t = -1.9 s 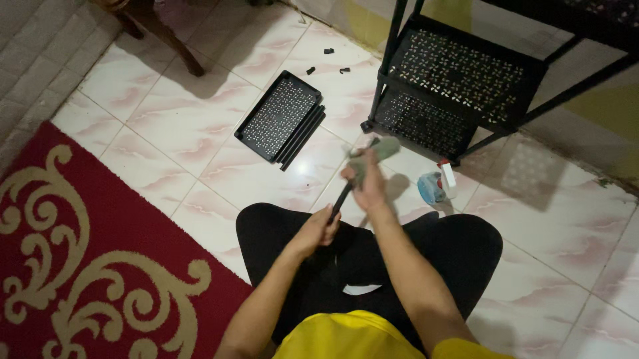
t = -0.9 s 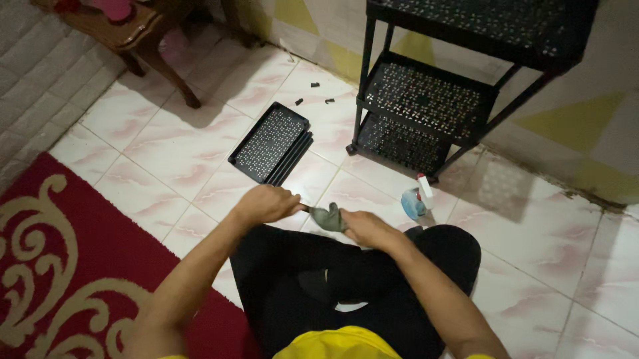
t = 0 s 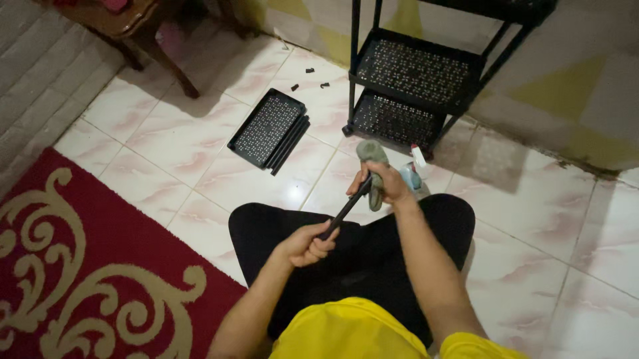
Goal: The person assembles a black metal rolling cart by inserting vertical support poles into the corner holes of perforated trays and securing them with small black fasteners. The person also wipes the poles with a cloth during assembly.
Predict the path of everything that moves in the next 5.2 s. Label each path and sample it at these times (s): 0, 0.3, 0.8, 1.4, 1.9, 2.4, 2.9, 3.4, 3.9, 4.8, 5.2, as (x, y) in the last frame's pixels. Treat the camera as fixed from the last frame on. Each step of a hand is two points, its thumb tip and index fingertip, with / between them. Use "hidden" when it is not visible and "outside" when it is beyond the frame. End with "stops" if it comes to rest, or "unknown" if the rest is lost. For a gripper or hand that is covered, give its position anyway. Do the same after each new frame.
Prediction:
black support pole: (350, 203) (367, 192) (402, 186) (332, 163) (343, 161) (362, 151) (386, 146) (404, 136) (393, 101) (333, 3) (297, 13)
green cloth: (373, 166) (402, 184) (476, 164) (428, 144) (472, 131) (467, 164) stops
black rolling cart: (415, 70) (415, 70) (415, 70) (415, 70) (415, 70) (415, 70) (415, 70) (394, 89) (368, 130) (359, 118) (359, 118)
left hand: (331, 228)/(331, 239) (354, 211)/(352, 212) (374, 215)/(368, 219) (324, 188)/(328, 196) (337, 183)/(341, 190) (353, 178)/(360, 173) (340, 111)/(335, 97) (338, 109)/(339, 101) (316, 162)/(309, 138) (301, 98)/(297, 87) (304, 100)/(300, 91)
right hand: (371, 159)/(366, 176) (381, 163)/(366, 173) (445, 137)/(430, 147) (414, 172)/(424, 167) (454, 163)/(472, 154) (468, 177)/(486, 169) (390, 134)/(386, 138) (404, 137)/(402, 129) (386, 111)/(383, 98) (309, 16)/(317, 4) (277, 35)/(287, 20)

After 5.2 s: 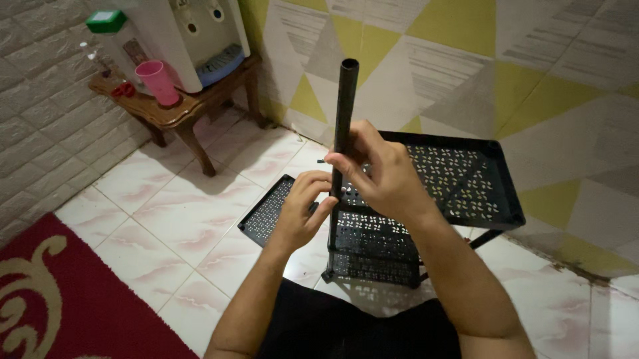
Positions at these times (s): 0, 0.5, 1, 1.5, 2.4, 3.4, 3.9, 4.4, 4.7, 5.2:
black support pole: (342, 135) (339, 138) (328, 136) (339, 129) (339, 129) (335, 131) (343, 123) (342, 134) (345, 130) (338, 129)
black rolling cart: (391, 221) (396, 219) (406, 213) (401, 215) (400, 212) (399, 210) (402, 211) (401, 215) stops
left hand: (337, 200)/(334, 191) (325, 77)/(349, 67) (344, 148)/(339, 169) (345, 60)/(336, 87) (352, 87)/(347, 105) (354, 144)/(351, 165) (340, 110)/(354, 145) (303, 59)/(331, 111) (327, 62)/(348, 104) (307, 30)/(326, 85)
right hand: (329, 157)/(338, 144) (378, 225)/(378, 179) (382, 221)/(379, 173) (384, 219)/(379, 171) (385, 215)/(384, 167) (386, 213)/(387, 164) (386, 218)/(385, 167) (387, 220)/(383, 169) stops

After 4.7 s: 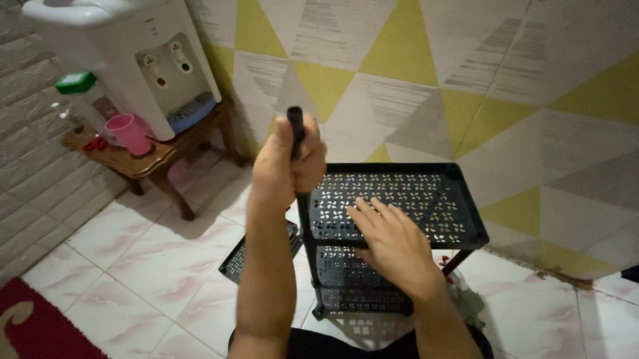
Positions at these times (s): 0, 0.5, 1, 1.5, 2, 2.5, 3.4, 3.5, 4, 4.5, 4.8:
black support pole: (301, 179) (294, 182) (299, 180) (298, 177) (296, 178) (298, 169) (297, 168) (296, 172) (299, 167) (298, 162) (302, 157)
black rolling cart: (371, 247) (369, 250) (369, 245) (372, 245) (371, 244) (371, 242) (371, 241) (371, 239) (368, 241) (368, 238) (376, 236)
left hand: (276, 122)/(302, 155) (251, 100)/(276, 144) (298, 154)/(303, 177) (304, 179)/(308, 184) (280, 176)/(290, 210) (301, 165)/(317, 188) (279, 109)/(295, 133) (279, 128)/(294, 150) (275, 124)/(302, 151) (293, 172)/(308, 185) (295, 175)/(313, 188)
right hand: (358, 255)/(350, 206) (357, 258)/(348, 208) (357, 255)/(350, 205) (357, 248)/(354, 204) (356, 251)/(352, 205) (358, 249)/(357, 204) (357, 245)/(356, 202) (355, 245)/(354, 202) (356, 245)/(357, 201) (356, 242)/(355, 200) (356, 237)/(357, 195)

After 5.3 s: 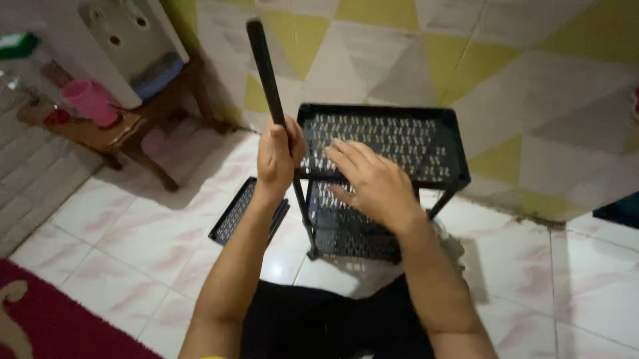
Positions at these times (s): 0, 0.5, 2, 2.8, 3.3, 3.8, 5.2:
black support pole: (277, 110) (268, 97) hidden hidden hidden hidden hidden
black support pole: (272, 219) (272, 219) (282, 214) (286, 221) (308, 229) (312, 231) (316, 230)
black rolling cart: (365, 185) (366, 184) (372, 135) stops
blue spray bottle: (426, 215) (426, 215) (426, 215) (394, 223) (325, 265) (330, 260) (413, 219)
left hand: (273, 129)/(292, 136) (311, 204)/(301, 189) (276, 234)/(271, 228) (289, 232)/(292, 232) (291, 252)/(301, 249) (295, 256)/(303, 255) (297, 251)/(306, 252)
right hand: (333, 190)/(329, 149) (428, 208)/(448, 189) (427, 220)/(447, 199) (397, 217)/(406, 203) (316, 268)/(312, 258) (319, 261)/(321, 254) (410, 198)/(421, 188)

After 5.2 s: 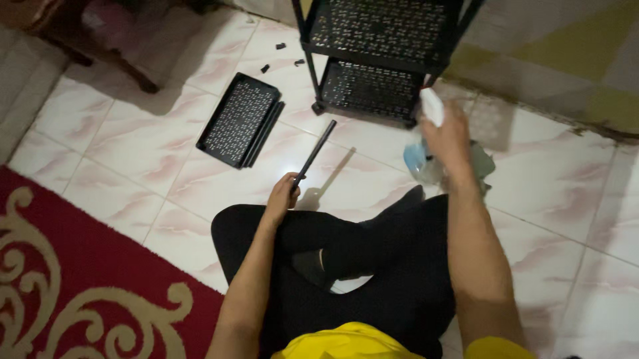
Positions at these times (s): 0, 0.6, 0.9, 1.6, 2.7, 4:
black support pole: (313, 157) (310, 156) (310, 157) (305, 151) (311, 158) (293, 174)
green cloth: (480, 165) (480, 165) (472, 172) (346, 149) (281, 188) (268, 207)
blue spray bottle: (424, 145) (462, 124) (455, 133) stops
left hand: (292, 179)/(303, 179) (290, 176)/(300, 177) (290, 177)/(300, 177) (291, 182)/(301, 171) (295, 190)/(305, 192) (278, 201)/(287, 201)
right hand: (425, 119)/(439, 106) (470, 117)/(488, 108) (468, 172)/(480, 161) (366, 148)/(369, 140) (297, 181)/(295, 177) (311, 179)/(287, 171)

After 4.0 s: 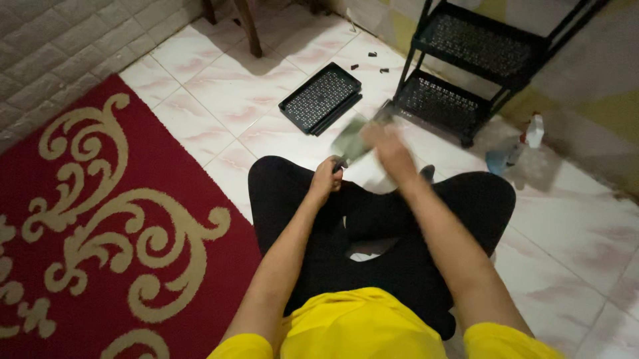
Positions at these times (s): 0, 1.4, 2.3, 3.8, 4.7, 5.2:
black support pole: (360, 141) (347, 138) (362, 159) (340, 123) (362, 157) (349, 138)
green cloth: (353, 140) (335, 146) (379, 117) (336, 135) (383, 114) (325, 141)
left hand: (334, 164)/(341, 167) (336, 167)/(335, 173) (340, 176)/(341, 190) (324, 150)/(325, 155) (336, 178)/(337, 186) (323, 166)/(325, 180)
right hand: (379, 144)/(363, 130) (340, 154)/(339, 155) (364, 140)/(354, 152) (340, 157)/(326, 160) (392, 125)/(384, 127) (336, 151)/(325, 148)

